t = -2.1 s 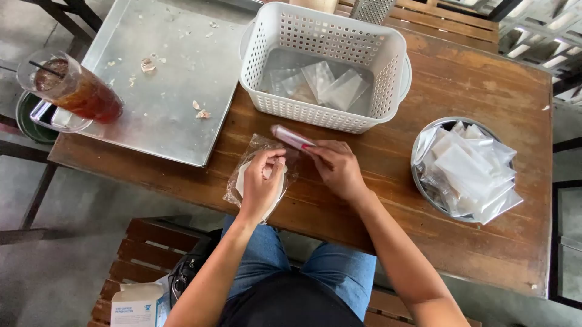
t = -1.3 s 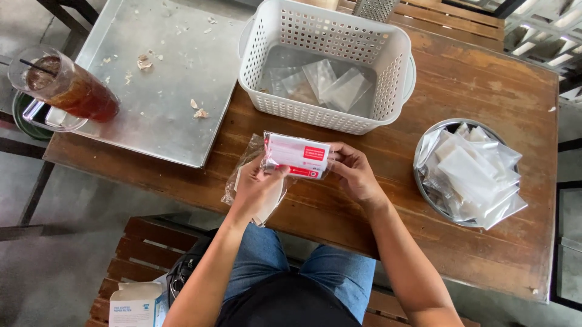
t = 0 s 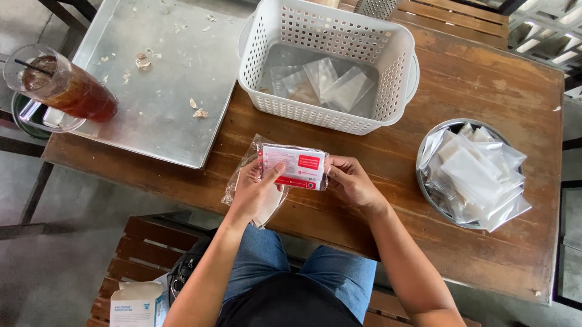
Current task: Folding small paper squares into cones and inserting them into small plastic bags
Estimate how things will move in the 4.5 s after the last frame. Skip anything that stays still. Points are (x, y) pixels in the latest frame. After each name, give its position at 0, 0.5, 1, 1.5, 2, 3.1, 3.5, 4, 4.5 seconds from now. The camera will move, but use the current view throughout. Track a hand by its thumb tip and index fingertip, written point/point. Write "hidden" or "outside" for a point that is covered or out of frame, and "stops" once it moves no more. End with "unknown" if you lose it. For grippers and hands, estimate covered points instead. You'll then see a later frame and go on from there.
red and white packet of plastic bags: (294, 167) (294, 166) (296, 167) (295, 167) (294, 167) (297, 167) (299, 169) (299, 170) (314, 149)
left hand: (286, 164)/(286, 168) (287, 164)/(288, 166) (288, 166)/(289, 165) (288, 167)/(288, 165) (288, 166)/(288, 164) (291, 167)/(291, 165) (294, 167)/(293, 166) (291, 165)/(291, 162) (305, 180)/(297, 162)
right hand: (319, 162)/(318, 172) (319, 167)/(318, 172) (319, 165)/(319, 169) (317, 166)/(315, 169) (319, 165)/(316, 166) (317, 165)/(314, 171) (315, 170)/(316, 174) (314, 173)/(316, 175) (311, 173)/(318, 167)

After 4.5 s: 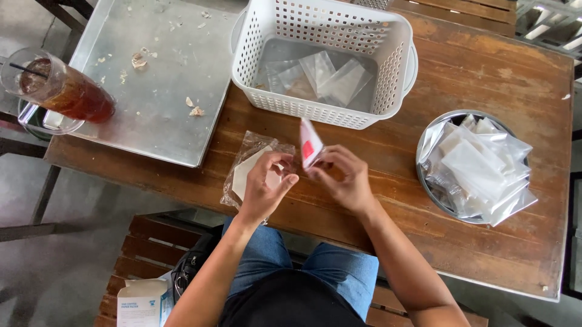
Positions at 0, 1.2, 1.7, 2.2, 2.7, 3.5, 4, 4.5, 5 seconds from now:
red and white packet of plastic bags: (309, 145) (293, 149) stops
left hand: (301, 176)/(292, 158) (294, 173)/(296, 172) stops
right hand: (307, 170)/(314, 164) (300, 167)/(298, 164) stops

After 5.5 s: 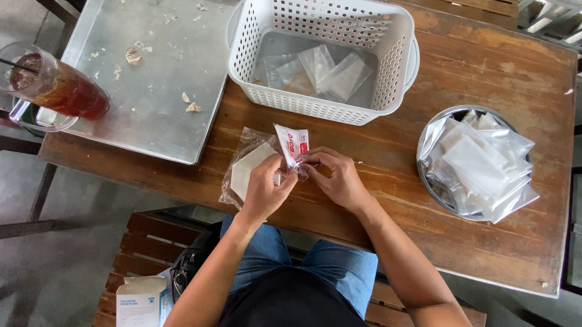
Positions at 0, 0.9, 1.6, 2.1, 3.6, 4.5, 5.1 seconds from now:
red and white packet of plastic bags: (293, 146) (299, 139) (301, 139) stops

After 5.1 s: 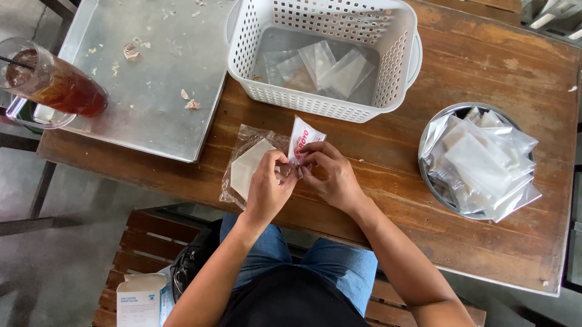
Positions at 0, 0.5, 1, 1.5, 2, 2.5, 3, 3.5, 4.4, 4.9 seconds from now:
red and white packet of plastic bags: (305, 140) (304, 148) (315, 147) (316, 144) stops
bunch of small clear plastic bags: hidden (292, 178) (319, 171) (300, 157) (297, 159) (300, 171) (302, 168) stops
left hand: (296, 170)/(285, 162) (302, 175)/(284, 156) (301, 169)/(302, 150) (289, 150)/(282, 176) (285, 161)/(282, 162) (287, 165)/(283, 171) (292, 169)/(282, 168) (285, 164)/(281, 163) (280, 170)/(277, 164) (282, 170)/(276, 163)
right hand: (302, 168)/(303, 165) (298, 197)/(301, 195) (353, 148)/(351, 151) (331, 145)/(324, 145) (307, 155)/(308, 154) (313, 153)/(314, 163) (312, 152)/(319, 160) (323, 144)/(319, 157) stops

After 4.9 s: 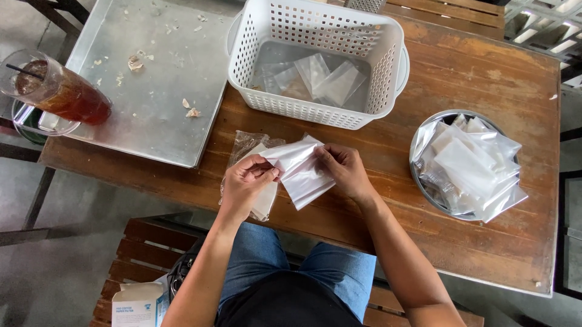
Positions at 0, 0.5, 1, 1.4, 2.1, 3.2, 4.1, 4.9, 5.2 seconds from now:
bunch of small clear plastic bags: (300, 170) (300, 170) (295, 169) (294, 178) (291, 179) (299, 163) (339, 163) (311, 151) (311, 151)
left hand: (280, 172)/(273, 165) (277, 172)/(274, 165) (274, 165)/(264, 148) (279, 170)/(270, 156) (284, 173)/(271, 157) (275, 171)/(266, 159) (251, 156)/(254, 157) (277, 172)/(279, 158) (266, 179)/(259, 161)
right hand: (317, 149)/(314, 162) (317, 148)/(313, 160) (307, 161)/(307, 162) (308, 162)/(312, 163) (304, 163)/(305, 167) (327, 143)/(327, 150) (361, 146)/(349, 134) (363, 128)/(358, 128) (338, 172)/(329, 177)

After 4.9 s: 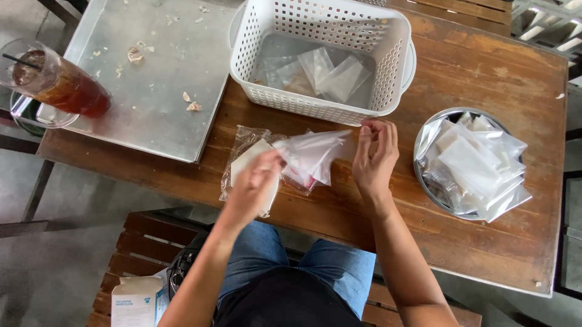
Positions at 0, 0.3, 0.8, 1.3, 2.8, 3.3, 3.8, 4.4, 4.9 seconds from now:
red and white packet of plastic bags: (302, 174) (302, 174) (306, 165) (311, 146) stops
bunch of small clear plastic bags: (314, 153) (314, 153) (349, 139) (346, 145) stops
stack of paper filters with clear wrapper: (250, 170) (263, 171) (263, 169) (259, 168) (258, 163) (258, 162) (248, 164) stops
single white paper filter: hidden hidden hidden hidden hidden (263, 160) (291, 170) (289, 166) (292, 180)
left hand: (280, 169)/(282, 155) (268, 176)/(262, 157) (266, 193)/(252, 149) (274, 185)/(250, 147) (275, 185)/(264, 162) (263, 179)/(261, 178) (271, 185)/(274, 186) (269, 164)/(273, 162) (270, 168)/(277, 162)
right hand: (368, 127)/(364, 126) (342, 171)/(333, 176) (320, 155)/(311, 146) (283, 175)/(279, 168) (284, 179)/(278, 169) (284, 179)/(278, 170) (300, 177)/(295, 172) (308, 160)/(306, 160) (311, 157)/(306, 154)

